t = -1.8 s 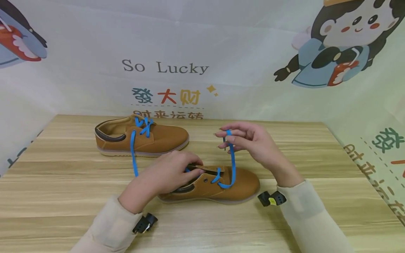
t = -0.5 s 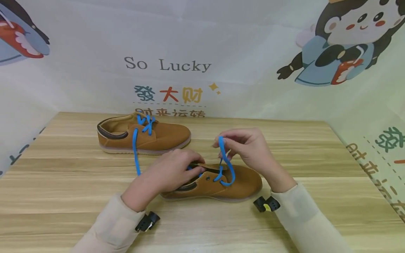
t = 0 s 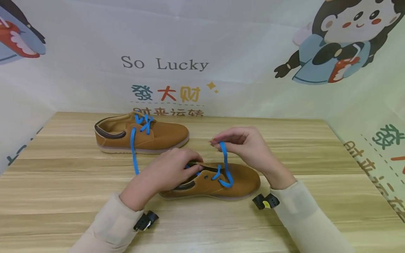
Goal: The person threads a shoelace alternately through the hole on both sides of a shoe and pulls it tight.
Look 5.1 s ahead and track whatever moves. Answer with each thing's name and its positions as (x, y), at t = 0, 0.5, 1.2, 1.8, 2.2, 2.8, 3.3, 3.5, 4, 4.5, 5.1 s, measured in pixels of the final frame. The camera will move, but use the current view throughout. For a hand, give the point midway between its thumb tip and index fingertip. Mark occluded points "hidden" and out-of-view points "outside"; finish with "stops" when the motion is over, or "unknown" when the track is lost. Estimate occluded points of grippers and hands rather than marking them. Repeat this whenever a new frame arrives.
left hand: (198, 163) (199, 163) (199, 163) (204, 164) (206, 161) (205, 161) (203, 159) (203, 159) (198, 162) (207, 165) (196, 165)
right hand: (210, 141) (208, 140) (208, 148) (208, 147) (205, 152) (209, 148) (210, 144) (207, 147) (207, 150) (206, 152) (215, 153)

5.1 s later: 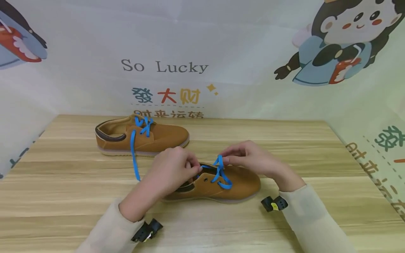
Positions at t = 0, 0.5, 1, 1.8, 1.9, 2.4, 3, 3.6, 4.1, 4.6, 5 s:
blue shoelace: (220, 172) (214, 171) (203, 168) (183, 170) (183, 170) (182, 173) (191, 173) (193, 174) (194, 172) (194, 174) (196, 177)
left hand: (196, 167) (175, 166) (154, 167) (125, 173) (120, 173) (125, 175) (163, 175) (189, 157) (198, 160) (200, 164) (198, 169)
right hand: (215, 155) (216, 168) (218, 166) (217, 165) (217, 165) (217, 165) (217, 165) (211, 166) (203, 175) (204, 178) (205, 177)

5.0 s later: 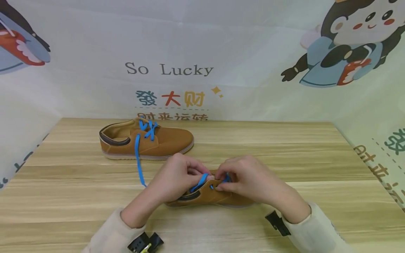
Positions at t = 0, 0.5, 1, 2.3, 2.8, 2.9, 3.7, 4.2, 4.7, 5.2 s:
blue shoelace: (202, 181) (205, 182) (212, 188) (208, 199) (209, 202) (209, 201) (213, 192) (212, 190) (205, 176) (202, 174)
left hand: (203, 174) (204, 175) (206, 173) (202, 183) (202, 182) (202, 182) (177, 168) (190, 155) (174, 134) (162, 123)
right hand: (211, 182) (208, 195) (213, 194) (209, 234) outside unknown

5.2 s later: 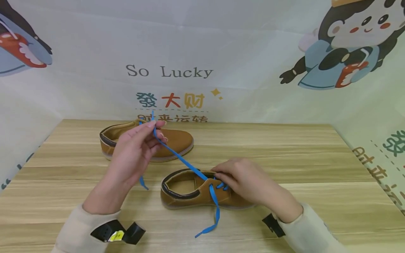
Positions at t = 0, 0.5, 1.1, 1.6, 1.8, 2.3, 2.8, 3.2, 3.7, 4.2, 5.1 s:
blue shoelace: (201, 175) (202, 183) (212, 189) (212, 190) (212, 190) (212, 191) (213, 189) (213, 189) (213, 189) (213, 189) (215, 183)
left hand: (161, 124) (187, 148) (199, 176) (201, 177) (201, 179) (200, 178) (202, 165) stops
right hand: (209, 171) (209, 169) (209, 169) (209, 172) (209, 173) (207, 169) (209, 162) (212, 156) (205, 161) (207, 164) (217, 140)

